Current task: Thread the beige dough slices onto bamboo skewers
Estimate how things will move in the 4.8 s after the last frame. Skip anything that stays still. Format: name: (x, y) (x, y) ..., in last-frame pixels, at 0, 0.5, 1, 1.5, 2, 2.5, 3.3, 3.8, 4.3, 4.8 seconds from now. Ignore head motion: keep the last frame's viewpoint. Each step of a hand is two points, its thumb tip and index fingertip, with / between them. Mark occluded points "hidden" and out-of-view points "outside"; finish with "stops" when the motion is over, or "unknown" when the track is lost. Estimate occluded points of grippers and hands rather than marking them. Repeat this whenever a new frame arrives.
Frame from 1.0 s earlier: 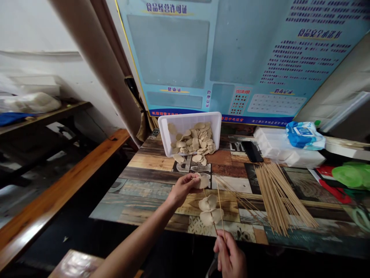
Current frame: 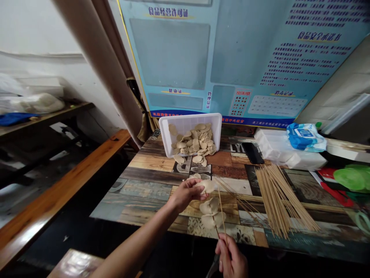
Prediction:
beige dough slice: (211, 221) (215, 219) (212, 219) (215, 224) (220, 221) (216, 222) (212, 224) (212, 225) (213, 227) (213, 224)
beige dough slice: (209, 206) (213, 204) (214, 206) (219, 212) (217, 209) (214, 210) (210, 212) (209, 213) (211, 215) (211, 212)
beige dough slice: (206, 187) (210, 190) (208, 195) (212, 203) (214, 200) (210, 201) (206, 203) stops
beige dough slice: hidden hidden hidden hidden hidden (197, 178) (201, 188) (204, 187) (205, 189) (206, 191)
left hand: (206, 188)/(204, 185) (208, 192)/(208, 188) (210, 202)/(212, 194) (215, 206)/(218, 210) (196, 182)/(200, 178) (201, 184)/(199, 185) (202, 185)/(199, 183) (204, 184)/(200, 183) (205, 188)/(204, 185) (207, 192)/(205, 189)
right hand: (221, 242)/(216, 238) (222, 241)/(218, 235) (221, 240)/(215, 236) (222, 245)/(215, 241) (227, 244)/(221, 238) (225, 245)/(218, 238) (223, 249)/(216, 241) stops

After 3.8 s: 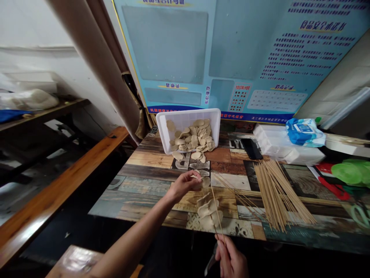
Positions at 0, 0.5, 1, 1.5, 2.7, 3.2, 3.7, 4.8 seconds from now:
bamboo skewer: (212, 216) (213, 218) (213, 217) (212, 218) (217, 217) (220, 218) (218, 217) (215, 216)
bamboo skewer: (218, 213) (218, 214) (219, 214) (219, 215) (222, 213) (227, 214) (223, 212) (222, 213)
beige dough slice: (210, 220) (212, 221) (212, 219) (212, 219) (215, 219) (218, 217) (216, 217) (214, 222)
beige dough slice: (208, 208) (210, 210) (210, 207) (209, 207) (214, 206) (216, 204) (214, 205) (212, 209)
beige dough slice: (202, 183) (203, 185) (205, 187) (206, 190) (209, 191) (214, 190) (208, 191) (195, 180)
left hand: (203, 180)/(199, 179) (203, 184)/(202, 181) (206, 188)/(204, 185) (205, 191)/(207, 191) (212, 193)/(212, 190) (210, 191)/(213, 193) (212, 194)/(211, 192) (195, 182)/(192, 169)
right hand: (221, 242)/(213, 236) (222, 245)/(215, 237) (220, 243)/(215, 233) (221, 243)/(214, 234) (226, 236)/(217, 230) (227, 237)/(218, 232) (225, 237)/(216, 231) (225, 243)/(217, 234)

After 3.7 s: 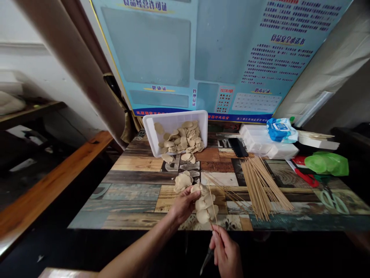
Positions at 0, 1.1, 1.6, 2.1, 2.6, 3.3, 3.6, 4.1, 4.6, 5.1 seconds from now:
beige dough slice: (206, 214) (205, 219) (204, 221) (202, 222) (202, 222) (203, 222) (203, 220) (205, 218) stops
beige dough slice: (205, 202) (202, 207) (202, 207) (199, 209) (199, 210) (200, 210) (200, 209) (203, 206) stops
beige dough slice: (198, 190) (185, 180) hidden hidden hidden hidden hidden hidden hidden hidden
beige dough slice: hidden hidden (177, 180) (190, 186) (191, 185) (193, 187) (194, 187) (198, 196) stops
left hand: (202, 192)/(201, 190) (185, 183)/(182, 170) (179, 185)/(178, 176) (188, 183)/(185, 182) (189, 184)/(187, 183) (192, 186)/(189, 184) (192, 187)/(191, 183) (198, 195)/(197, 192) (195, 191)/(195, 187) (176, 169)/(175, 172)
right hand: (215, 232)/(207, 228) (215, 237)/(209, 230) (215, 238)/(208, 232) (212, 239)/(205, 234) (212, 240)/(206, 234) (213, 240)/(207, 233) (212, 239)/(207, 233) (213, 238)/(207, 231) stops

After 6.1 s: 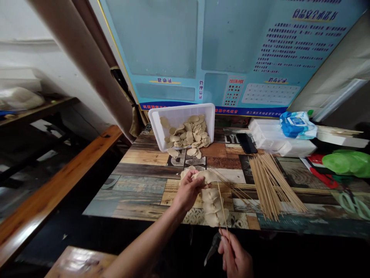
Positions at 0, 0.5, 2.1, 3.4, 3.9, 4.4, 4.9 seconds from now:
bamboo skewer: (216, 212) (216, 209) (216, 212) (250, 168) (243, 174) stops
bamboo skewer: (223, 208) (223, 206) (224, 213) hidden hidden hidden (234, 209)
beige dough slice: (205, 178) (207, 179) (211, 189) hidden hidden hidden hidden
left hand: (204, 177)/(198, 174) (207, 180)/(205, 174) (213, 192)/(214, 191) unknown
right hand: (224, 239)/(218, 230) (223, 236)/(218, 227) (225, 236)/(218, 230) (262, 181)/(256, 182) (254, 210)/(247, 212) (255, 233)/(243, 225) (240, 230)/(233, 222)

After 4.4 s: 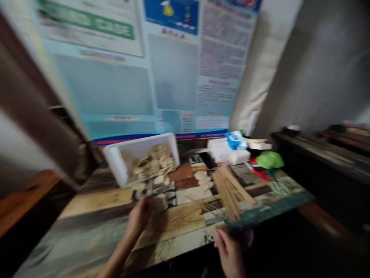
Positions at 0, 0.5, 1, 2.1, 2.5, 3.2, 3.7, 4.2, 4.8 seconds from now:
bamboo skewer: hidden (200, 223) (180, 227) (178, 232) (179, 232) (183, 226) (182, 228) (175, 230) (176, 232)
beige dough slice: hidden (156, 205) (163, 202) (167, 204) (169, 207) (185, 227) (184, 229) (178, 235) (178, 234)
beige dough slice: hidden hidden hidden hidden hidden hidden (157, 204) (160, 202) (165, 203)
left hand: (152, 206)/(152, 199) (152, 204)/(155, 200) (160, 201)/(159, 201) (164, 205)/(166, 201) (169, 207)/(171, 204) (163, 209)/(165, 205) (152, 208)/(154, 205) (158, 199)/(156, 200) (163, 202)/(164, 202)
right hand: (215, 236)/(209, 235) (206, 240)/(202, 238) (189, 253)/(184, 246) (189, 259)/(182, 252) (188, 258)/(182, 252) (190, 251)/(185, 246) (190, 252)/(185, 246) (187, 257)/(181, 252) (186, 258)/(180, 253)

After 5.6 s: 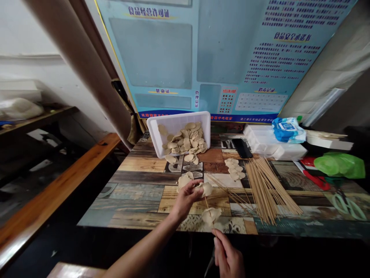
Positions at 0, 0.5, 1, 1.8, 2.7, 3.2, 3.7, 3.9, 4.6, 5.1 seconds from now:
beige dough slice: (212, 215) (212, 214) (214, 214) (206, 217) (208, 215) (209, 212) (208, 217) (206, 221) (208, 223) (210, 221)
beige dough slice: (205, 189) (209, 201) (209, 201) (200, 205) (203, 202) (204, 200) (206, 205) (208, 205) (208, 210) (206, 209)
beige dough slice: hidden hidden (185, 181) (195, 181) (199, 185) (202, 188) (201, 192) (202, 194) (203, 197) (203, 198)
left hand: (204, 191)/(203, 183) (207, 201)/(207, 199) (182, 182)/(184, 180) (193, 180)/(192, 179) (198, 186)/(197, 182) (201, 188)/(199, 186) (206, 199)/(206, 195) (208, 207)/(208, 196) (207, 203)/(207, 204) (182, 182)/(184, 180)

